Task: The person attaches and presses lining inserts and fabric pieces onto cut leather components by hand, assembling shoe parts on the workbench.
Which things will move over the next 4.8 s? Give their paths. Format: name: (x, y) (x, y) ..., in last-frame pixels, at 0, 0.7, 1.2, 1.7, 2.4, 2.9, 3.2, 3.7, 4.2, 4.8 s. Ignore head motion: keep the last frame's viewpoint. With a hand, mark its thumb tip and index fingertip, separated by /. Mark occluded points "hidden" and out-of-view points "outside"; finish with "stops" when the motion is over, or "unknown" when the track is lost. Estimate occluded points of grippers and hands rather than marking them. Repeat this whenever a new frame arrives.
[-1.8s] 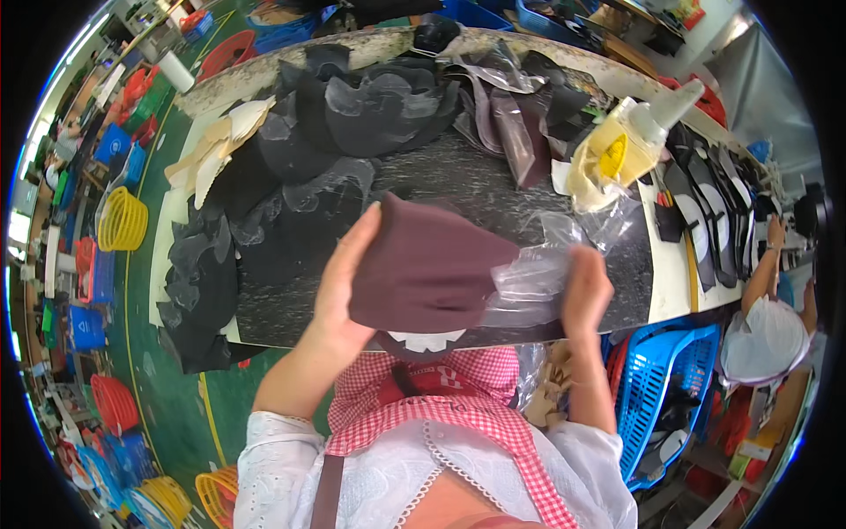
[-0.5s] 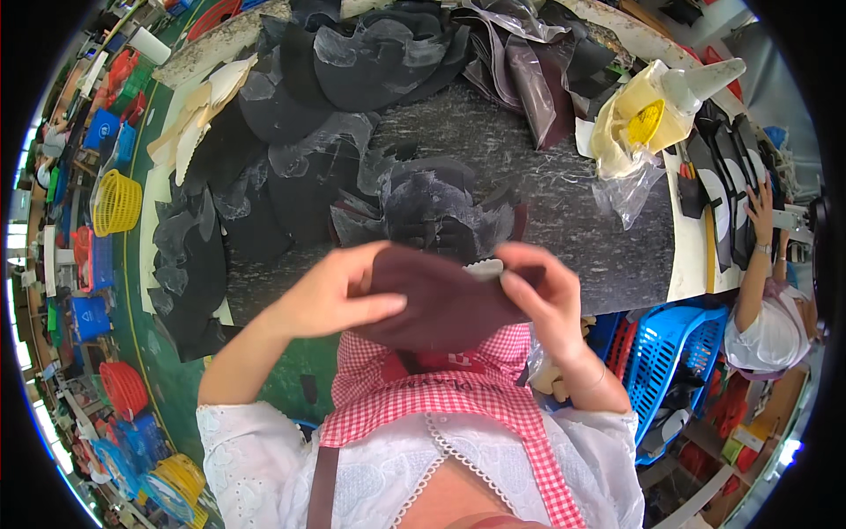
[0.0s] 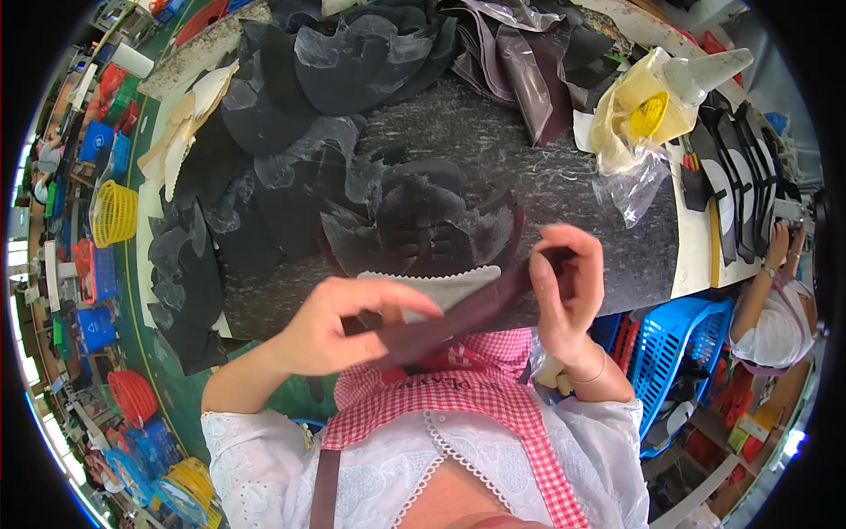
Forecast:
maroon fabric piece: (456, 321) (434, 281) (420, 265) (389, 275) (385, 265) (389, 275) (403, 269) (416, 269) (421, 268) (415, 275)
left hand: (400, 343)/(426, 312) (394, 266)/(410, 230) (389, 257)/(407, 219) (366, 256)/(374, 206) (357, 248)/(366, 191) (320, 243)/(343, 199) (364, 295)/(395, 261) (373, 318)/(404, 277) (378, 348)/(417, 336) (406, 251)/(396, 175)
right hand: (530, 263)/(546, 232) (494, 222)/(504, 189) (479, 246)/(471, 237) (435, 261)/(418, 246) (416, 270)/(408, 214) (416, 300)/(396, 220) (465, 336)/(444, 301) (487, 325)/(475, 318) (500, 364)/(494, 358) (426, 207)/(428, 190)

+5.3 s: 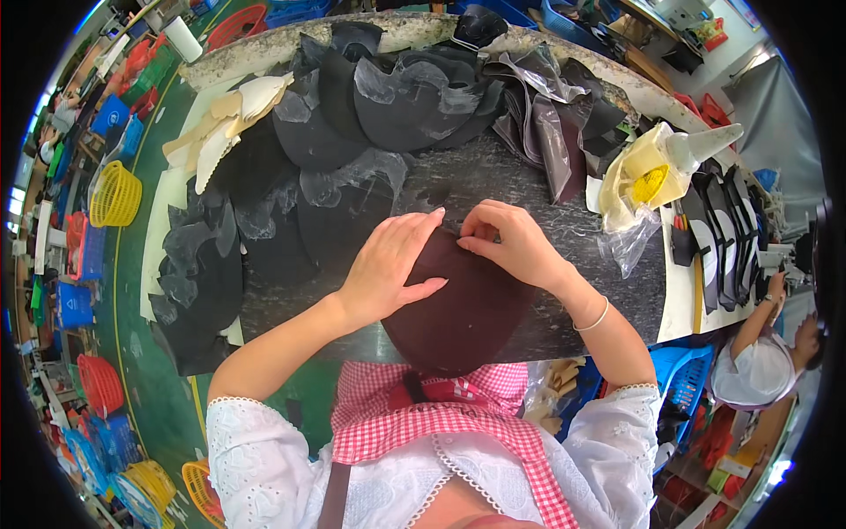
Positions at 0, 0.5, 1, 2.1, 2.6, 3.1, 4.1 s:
maroon fabric piece: (459, 302) (457, 299) (461, 297) (718, 277) (684, 274) stops
black leather piece: (344, 209) (344, 209) (344, 209) (405, 233) (437, 275) (466, 295) (484, 294)
white serrated lining insert: hidden hidden hidden hidden hidden (251, 101) (340, 214)
right hand: (467, 248)/(472, 238) (464, 241)/(469, 225) (493, 247)/(495, 214) (687, 316)/(700, 294) (461, 344)/(439, 314) (486, 341)/(470, 331) (500, 268)/(462, 257)

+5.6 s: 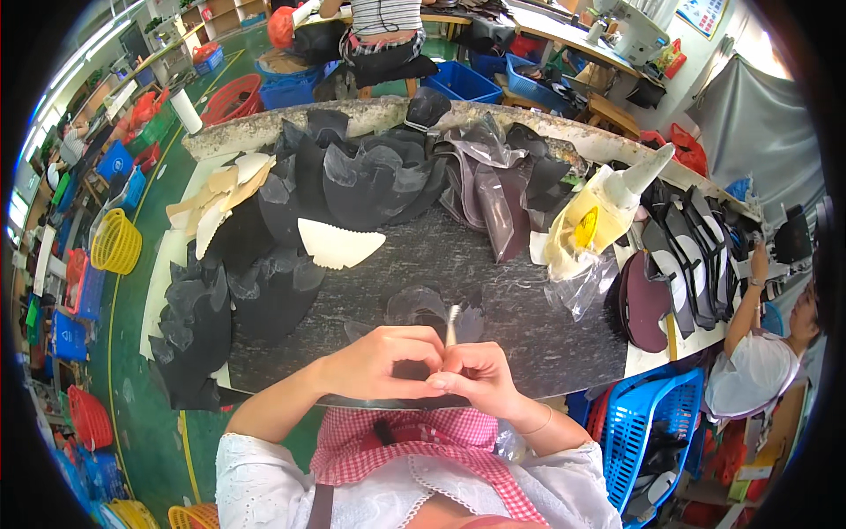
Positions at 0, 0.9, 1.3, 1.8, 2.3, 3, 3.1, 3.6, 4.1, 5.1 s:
white serrated lining insert: (451, 331) (413, 386) (340, 413) (428, 377) (432, 377) (420, 378) stops
tan backing paper: hidden (440, 391) (462, 417) hidden hidden hidden hidden hidden hidden hidden
maroon fabric piece: hidden hidden hidden hidden (497, 220) (481, 235) (468, 307) (451, 321) (418, 282) (417, 403)
clear plastic film: hidden hidden hidden hidden hidden hidden hidden (470, 276) (446, 323) hidden
left hand: (437, 390)/(435, 377) (421, 388)/(411, 385) (288, 374)/(306, 390) (404, 385)/(405, 359) (407, 389)/(415, 359) (405, 358)/(418, 331) (430, 327)/(436, 302) (450, 321)/(446, 301) (407, 258)/(409, 256) (376, 456)/(408, 399)
right hand: (432, 378)/(450, 386) (440, 383)/(450, 391) (468, 404)/(476, 406) (464, 365)/(474, 362) (473, 352)/(488, 345) (479, 261)/(485, 258) (460, 271)/(472, 269) (455, 292)/(458, 307) (467, 347)/(472, 350) (453, 414)/(424, 381)

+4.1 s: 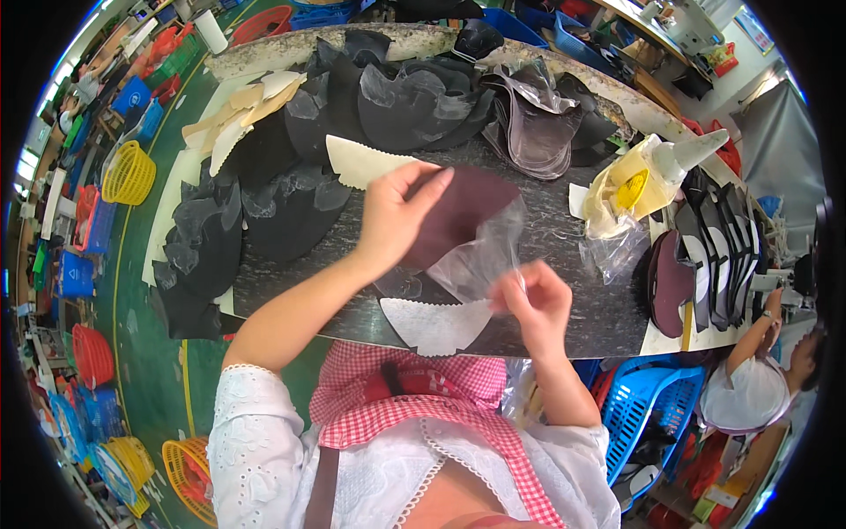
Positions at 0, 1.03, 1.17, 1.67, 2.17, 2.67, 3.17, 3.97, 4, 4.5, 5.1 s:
white serrated lining insert: (362, 164) (362, 164) (362, 164) (362, 164) (362, 164) (362, 164) (362, 164) (477, 197) (483, 195) (489, 217) (389, 263)
maroon fabric piece: (460, 212) (443, 344) (440, 329) (449, 303) (436, 299) (431, 289) (423, 298) (446, 318) (448, 330) hidden hidden
black leather piece: (293, 214) (293, 214) (293, 214) (293, 214) (293, 214) (293, 214) (293, 214) (433, 214) (434, 228) (439, 276) (438, 259)
left hand: (453, 184)/(454, 183) (387, 398)/(429, 339) (393, 358)/(426, 309) (411, 292)/(430, 266) (392, 279)/(403, 247) (405, 327)/(419, 269) (362, 324)/(370, 306) (348, 270)/(370, 233) (375, 293)/(395, 256) (433, 347)/(455, 325) (390, 271)/(411, 238)
right hand: (500, 290)/(504, 295) (480, 361)/(450, 321) (489, 330)/(485, 300) (493, 273)/(501, 242) (451, 330)/(442, 311) (437, 315)/(439, 242) (424, 315)/(417, 256) (404, 300)/(396, 253) (412, 309)/(406, 262) (505, 242)/(498, 220) (465, 321)/(465, 294)

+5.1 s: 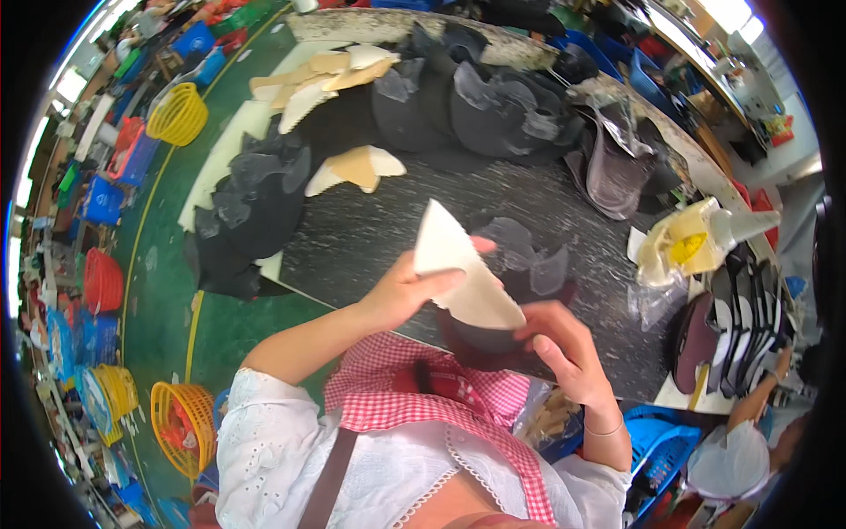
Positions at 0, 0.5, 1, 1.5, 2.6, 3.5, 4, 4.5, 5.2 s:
white serrated lining insert: (460, 271) (549, 295) (526, 322) (503, 356) (500, 329) stops
maroon fabric piece: (616, 176) (616, 176) (616, 176) (616, 176) (629, 180) (567, 235) (555, 237) (571, 240) (445, 235)
clear plastic film: hidden hidden hidden hidden hidden hidden (536, 268) (548, 273) (531, 438)
left hand: (464, 281)/(490, 252) (532, 372)/(521, 341) (463, 303)/(494, 294) (476, 354)/(482, 327) (461, 379)/(497, 336) (559, 243)/(554, 234) (533, 221)/(540, 198) (558, 221)/(552, 209) (457, 202)/(468, 228)
right hand: (521, 345)/(527, 319) (514, 340)/(521, 336) (569, 339)/(564, 323) (536, 355)/(539, 354) (608, 224)/(613, 210) (562, 238)/(557, 218) (564, 251)/(554, 258) (547, 279)/(542, 281) (528, 429)/(528, 400)

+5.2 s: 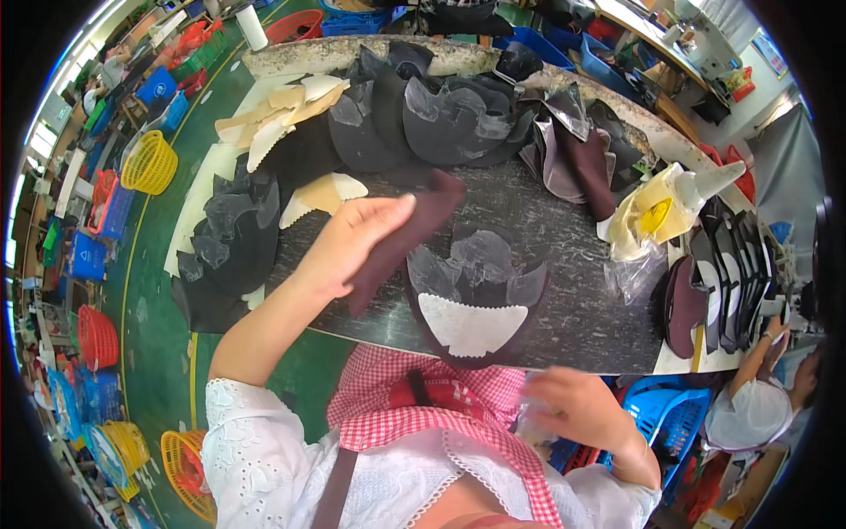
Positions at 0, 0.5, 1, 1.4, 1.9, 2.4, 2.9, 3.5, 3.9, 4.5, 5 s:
maroon fabric piece: (403, 238) (452, 365) (495, 358) (493, 339) (497, 287) (492, 304) (477, 291) (476, 299) (477, 303) (473, 302) (458, 297)
left hand: (410, 205)/(426, 228) (426, 298)/(468, 302) (433, 391)/(472, 345) (423, 384)/(461, 334) (445, 306)/(465, 269) (440, 312)/(462, 284) (428, 276)/(444, 240) (454, 282)/(459, 265) (448, 291)/(458, 285) (443, 303)/(457, 269) (416, 269)/(426, 240)
right hand: (526, 412)/(521, 384) (485, 370)/(449, 325) (538, 385)/(486, 350) (540, 335)/(515, 319) (529, 283)/(536, 254) (485, 300)/(475, 242) (508, 237)/(510, 212) (482, 280)/(492, 253) (484, 291)/(486, 270) (485, 273)/(488, 252) (476, 290)/(469, 268)

